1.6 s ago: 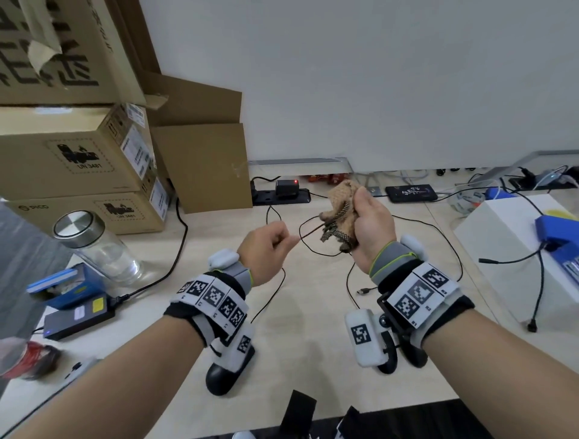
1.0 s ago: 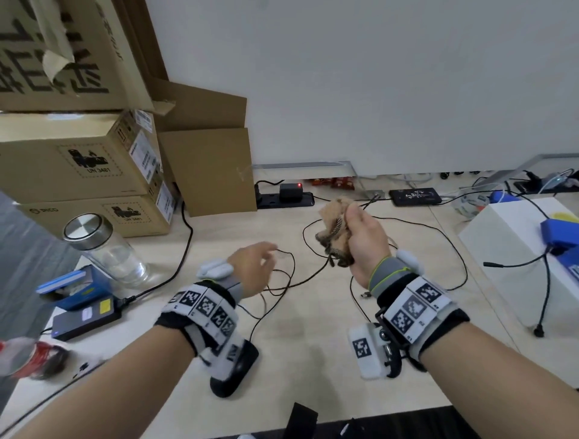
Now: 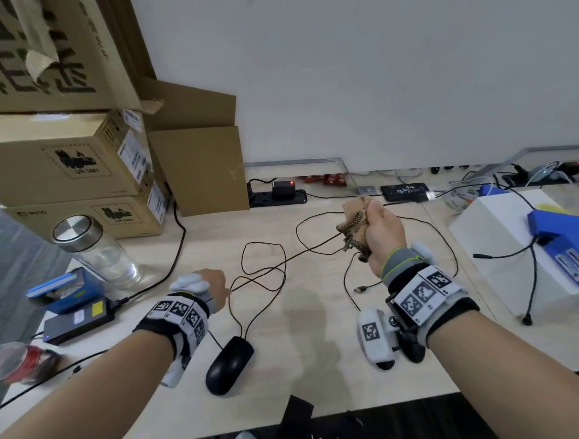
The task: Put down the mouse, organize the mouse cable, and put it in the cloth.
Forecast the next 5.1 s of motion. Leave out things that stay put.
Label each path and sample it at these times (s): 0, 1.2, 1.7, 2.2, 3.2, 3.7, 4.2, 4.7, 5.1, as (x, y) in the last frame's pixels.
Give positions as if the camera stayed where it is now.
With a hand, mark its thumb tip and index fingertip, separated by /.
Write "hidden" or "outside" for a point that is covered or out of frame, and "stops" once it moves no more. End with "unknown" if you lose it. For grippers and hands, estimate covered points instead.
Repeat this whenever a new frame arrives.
brown cloth: (355, 226) (339, 228) (309, 268) (315, 269) (312, 276) (314, 245) (316, 268) (310, 270) (293, 288)
black mouse cable: (267, 270) (289, 258) (287, 254) (292, 269) (290, 257) (281, 254) (258, 248) (264, 258) (263, 257)
left hand: (232, 287)/(214, 296) (296, 240)/(282, 252) (298, 237)/(298, 229) (297, 240)/(301, 240) (304, 240)/(301, 247) (301, 245)/(299, 254) (300, 256)/(310, 261) (287, 251)/(292, 269) (277, 274)/(275, 290)
right hand: (377, 202)/(358, 207) (354, 203)/(340, 217) (309, 233)/(295, 241) (324, 244)/(301, 248) (312, 255)/(307, 255) (341, 223)/(312, 230) (317, 233)/(308, 244) (309, 239)/(307, 260) (296, 258)/(290, 261)

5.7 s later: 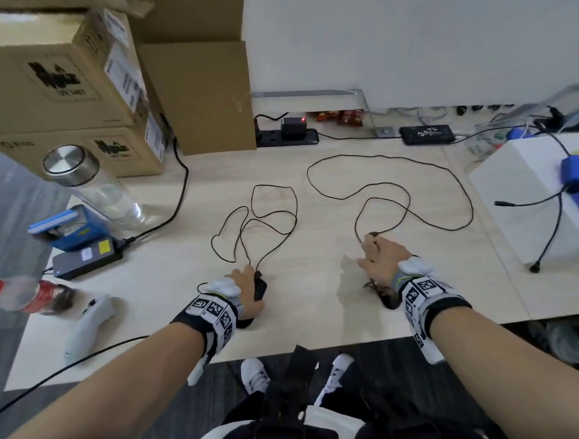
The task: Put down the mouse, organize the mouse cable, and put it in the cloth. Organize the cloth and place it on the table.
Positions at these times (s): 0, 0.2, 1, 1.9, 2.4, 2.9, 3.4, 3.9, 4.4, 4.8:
brown cloth: (376, 282) (407, 305) hidden (362, 232) (345, 224) (311, 236) (317, 214) (328, 226) (314, 230) (291, 246)
matte black wired mouse: (253, 297) (286, 293) (341, 275) (330, 278) stops
black mouse cable: (261, 224) (261, 224) (261, 224) (293, 204) (284, 188) stops
left hand: (263, 300)/(246, 279) (298, 290)/(275, 272) (353, 273)/(321, 249) (277, 202)/(276, 178) (318, 201)/(325, 208) (314, 208)/(314, 217) (289, 198)/(279, 206) (319, 245)/(320, 233) (314, 199)/(323, 209) (290, 232)/(294, 234)
right hand: (357, 258)/(373, 248) (372, 273)/(390, 250) (413, 268)/(432, 246) (369, 206)/(361, 222) (359, 201)/(339, 202) (326, 201)/(317, 226) (355, 208)/(347, 207) (329, 175)/(322, 184) (346, 182)/(315, 205) (300, 246)/(301, 227)

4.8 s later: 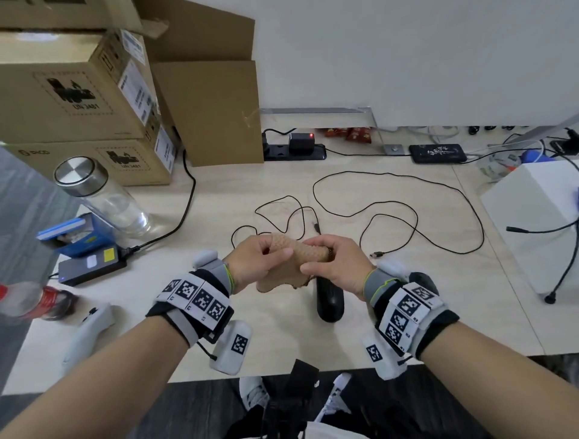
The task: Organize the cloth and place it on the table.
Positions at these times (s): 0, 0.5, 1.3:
brown cloth: (291, 264) (280, 304) (276, 316)
left hand: (292, 250)/(295, 253) (267, 287)/(263, 284) (261, 331)/(266, 302)
right hand: (301, 266)/(302, 246) (289, 289)/(295, 295) (291, 331)/(285, 302)

